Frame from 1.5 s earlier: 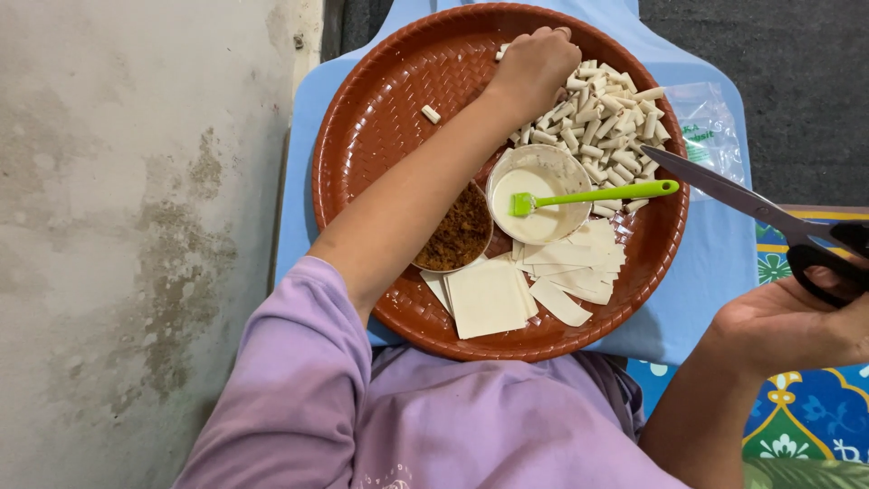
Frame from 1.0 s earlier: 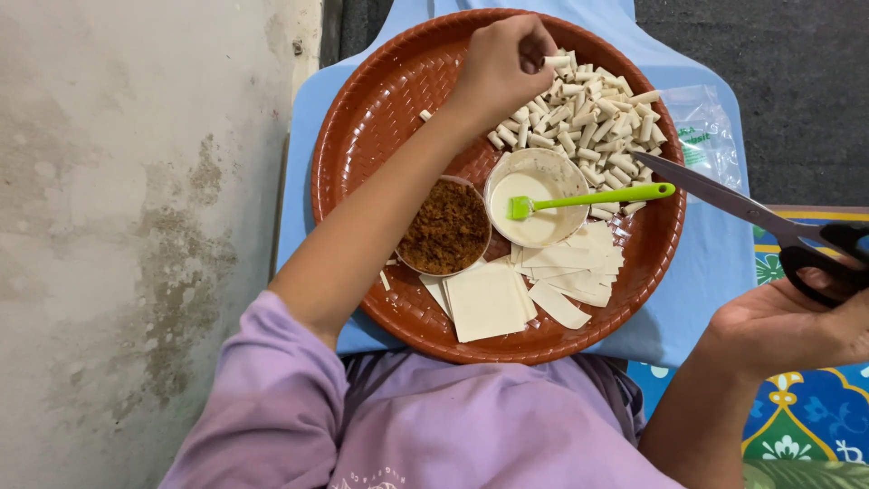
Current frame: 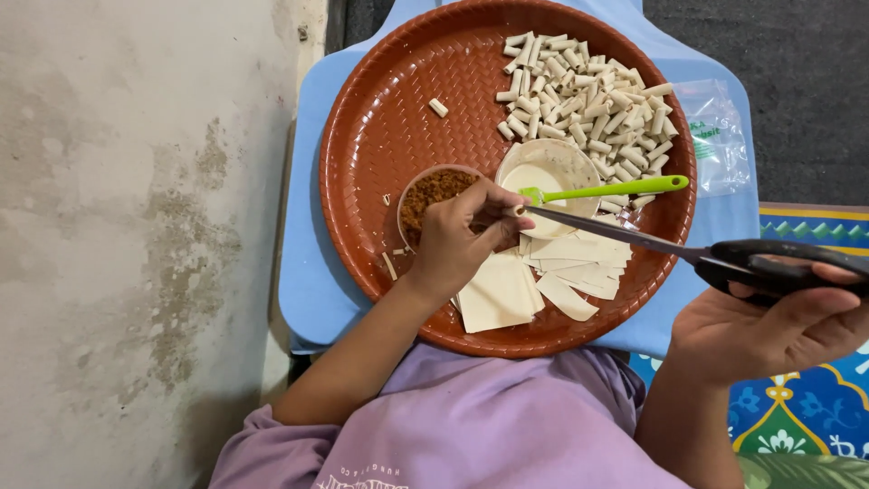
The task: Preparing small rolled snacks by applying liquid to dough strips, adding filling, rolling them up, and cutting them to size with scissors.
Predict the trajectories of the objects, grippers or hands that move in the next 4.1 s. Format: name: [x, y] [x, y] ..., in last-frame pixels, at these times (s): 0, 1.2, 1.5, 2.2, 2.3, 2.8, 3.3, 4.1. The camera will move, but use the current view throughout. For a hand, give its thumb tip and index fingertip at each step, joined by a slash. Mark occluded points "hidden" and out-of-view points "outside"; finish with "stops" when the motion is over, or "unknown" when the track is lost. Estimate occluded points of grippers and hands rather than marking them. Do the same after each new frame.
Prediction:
black-handled scissors: [706, 258] [707, 270] [707, 273] [705, 276] [707, 276] [704, 273] [729, 267] [710, 278]
small dough roll: [517, 209] [518, 213] [518, 214] [519, 215] [519, 215] [519, 217] [496, 196] [498, 204]
left hand: [518, 224]/[518, 207] [515, 222]/[526, 203] [518, 223]/[526, 204] [519, 224]/[527, 206] [520, 226]/[528, 206] [522, 227]/[530, 207] [506, 211]/[498, 183] [504, 221]/[495, 189]
right hand: [848, 308]/[818, 283] [844, 327]/[832, 303] [845, 330]/[823, 302] [839, 344]/[812, 306] [836, 344]/[812, 306] [830, 335]/[814, 302] [865, 333]/[851, 308] [850, 344]/[828, 314]

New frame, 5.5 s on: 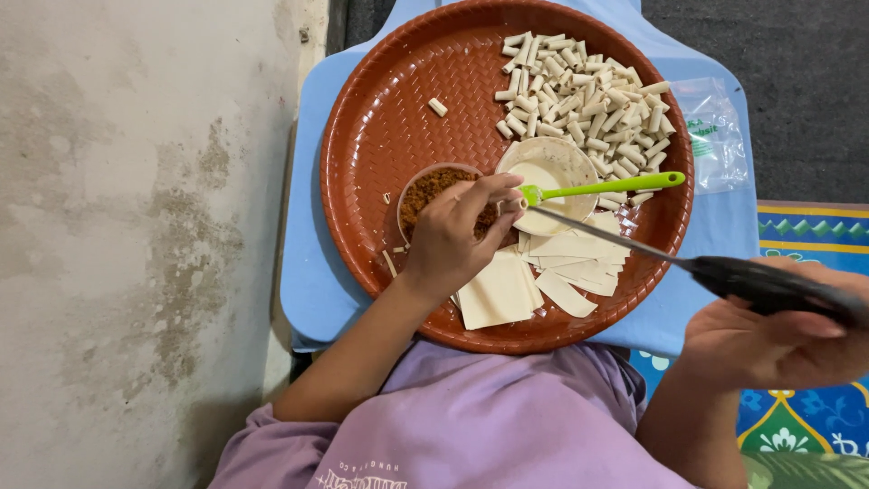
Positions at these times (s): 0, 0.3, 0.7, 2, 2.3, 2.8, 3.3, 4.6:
black-handled scissors: [699, 268] [797, 237] [790, 242] [730, 242] [712, 257] [706, 259] [706, 272] [729, 265]
small dough roll: [515, 204] [574, 211] [640, 219] stops
small dough roll: hidden hidden hidden [505, 108] [514, 181] [514, 192] [523, 204] [508, 194]
left hand: [520, 210]/[516, 177] [613, 147]/[615, 118] [535, 78]/[537, 69] [502, 113]/[507, 90] [505, 192]/[507, 168] [507, 202]/[509, 181] [514, 212]/[517, 192] [496, 201]/[507, 161]
right hand: [827, 324]/[808, 299] outside/[864, 301] outside/[863, 299] [867, 303]/[843, 278] [854, 326]/[835, 296] [847, 327]/[826, 303] [838, 342]/[816, 309] [858, 334]/[857, 309]

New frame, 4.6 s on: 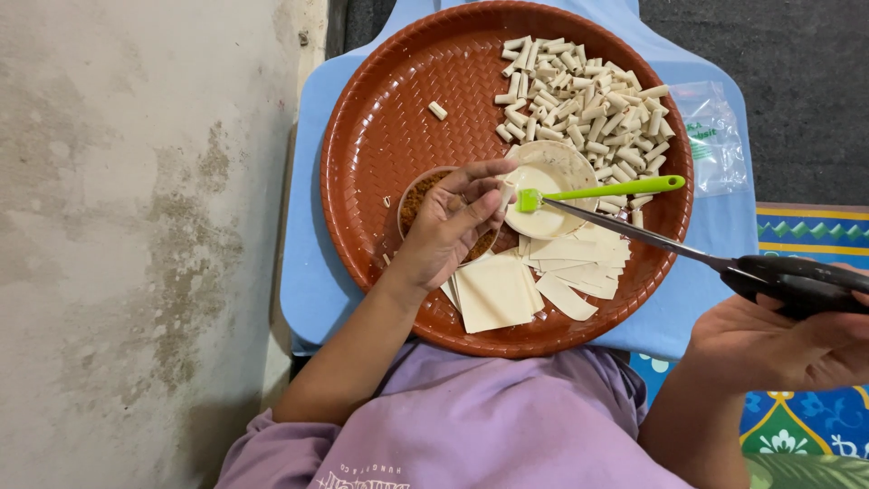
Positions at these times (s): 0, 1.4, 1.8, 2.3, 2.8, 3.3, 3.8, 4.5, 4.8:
black-handled scissors: [726, 266] [654, 264] [641, 269] [608, 251] stops
left hand: [493, 203]/[504, 163] [565, 112]/[565, 85] [471, 155]/[471, 137] [441, 167]/[434, 152] stops
right hand: [856, 335]/[855, 310] [728, 218]/[714, 212] [691, 232]/[709, 217] [633, 184]/[661, 146] [640, 187]/[630, 193] [635, 180]/[635, 189] [632, 173]/[621, 182] [660, 175]/[640, 181] [660, 176]/[655, 184]

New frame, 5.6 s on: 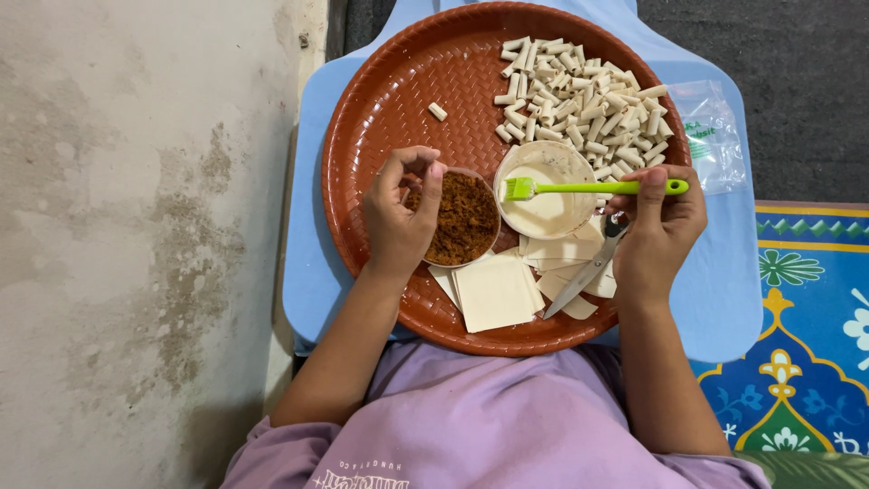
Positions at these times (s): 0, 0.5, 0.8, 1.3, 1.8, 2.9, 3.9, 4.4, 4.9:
green silicone brush: [596, 187] [600, 184] [600, 184] [596, 187] [595, 188] [604, 189] [616, 191] [622, 204] [621, 200]
small dough roll: hidden hidden hidden [499, 191] [498, 187] [497, 191] [504, 174] [497, 168] [503, 165]
left hand: [437, 164]/[437, 158] [439, 162]/[439, 154] [486, 193]/[483, 160] [496, 208]/[494, 179] [492, 201]/[493, 180] [498, 193]/[486, 180] [496, 173]/[484, 179] [505, 173]/[492, 177] [503, 173]/[492, 177]
right hand: [666, 167]/[644, 178] [680, 166]/[660, 177] [675, 165]/[665, 172] [676, 166]/[660, 178] [676, 164]/[660, 177] [685, 168]/[677, 178] [704, 174]/[689, 184] [721, 208]/[707, 201] [714, 190]/[701, 194]

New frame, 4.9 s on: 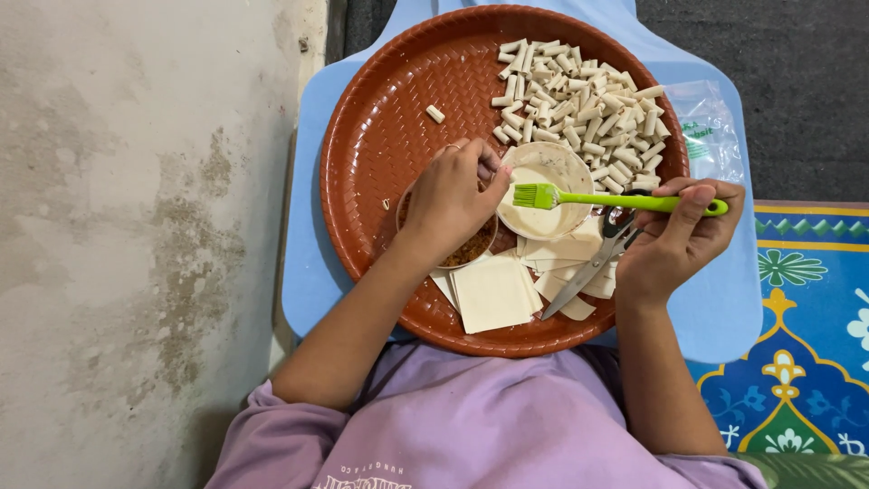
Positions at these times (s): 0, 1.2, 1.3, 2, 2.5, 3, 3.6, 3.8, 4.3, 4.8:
black-handled scissors: [607, 250] [607, 250] [607, 250] [607, 250] [607, 250] [607, 250] [623, 256] [680, 250] [677, 184] [640, 195]
green silicone brush: [619, 201] [620, 200] [620, 200] [617, 199] [617, 192] [605, 189] stops
small dough roll: [501, 167] [438, 108] [415, 99] [399, 109] stops
left hand: [501, 175]/[490, 179] [425, 104]/[427, 106] [405, 95]/[405, 103] [391, 104]/[385, 115] [511, 210]/[502, 182] [544, 254]/[556, 233] [536, 256]/[543, 251] [534, 260]/[545, 250] [554, 278]/[556, 270] [499, 208]/[490, 204]
right hand: [711, 191]/[699, 195] [711, 184]/[696, 193] [711, 185]/[696, 194] [708, 184]/[693, 191] [689, 170]/[677, 178] [713, 178]/[697, 160] [664, 203]/[666, 202] [759, 192]/[748, 192] [774, 172]/[764, 170] [718, 178]/[745, 170]

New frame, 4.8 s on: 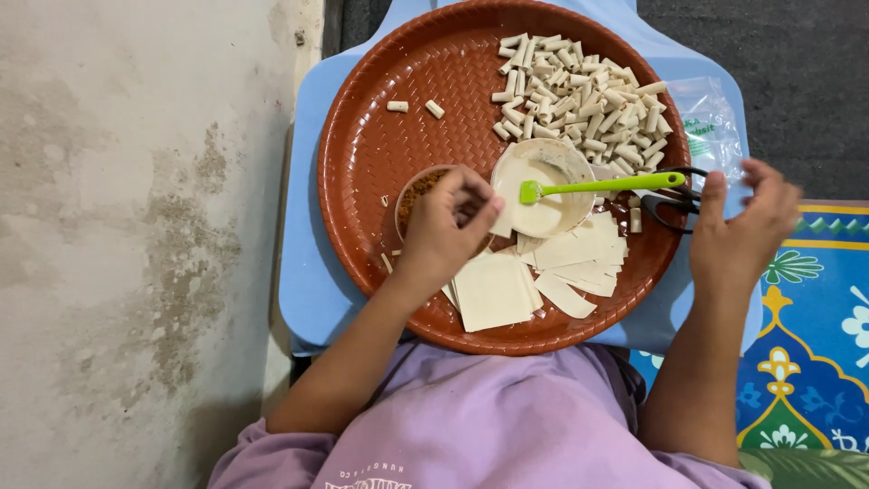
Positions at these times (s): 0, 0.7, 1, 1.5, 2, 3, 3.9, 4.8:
flat dough strip: [501, 217] [425, 173] [429, 182] [428, 175] [443, 183] stops
left hand: [498, 204]/[489, 201] [422, 181]/[417, 182] [424, 195]/[421, 192] [426, 196]/[422, 185] [440, 209]/[437, 194] stops
right hand: [716, 174]/[743, 166] [480, 211]/[479, 206] [472, 227]/[480, 208] [475, 199]/[480, 199] [453, 208]/[460, 210] [460, 207]/[461, 208] stops

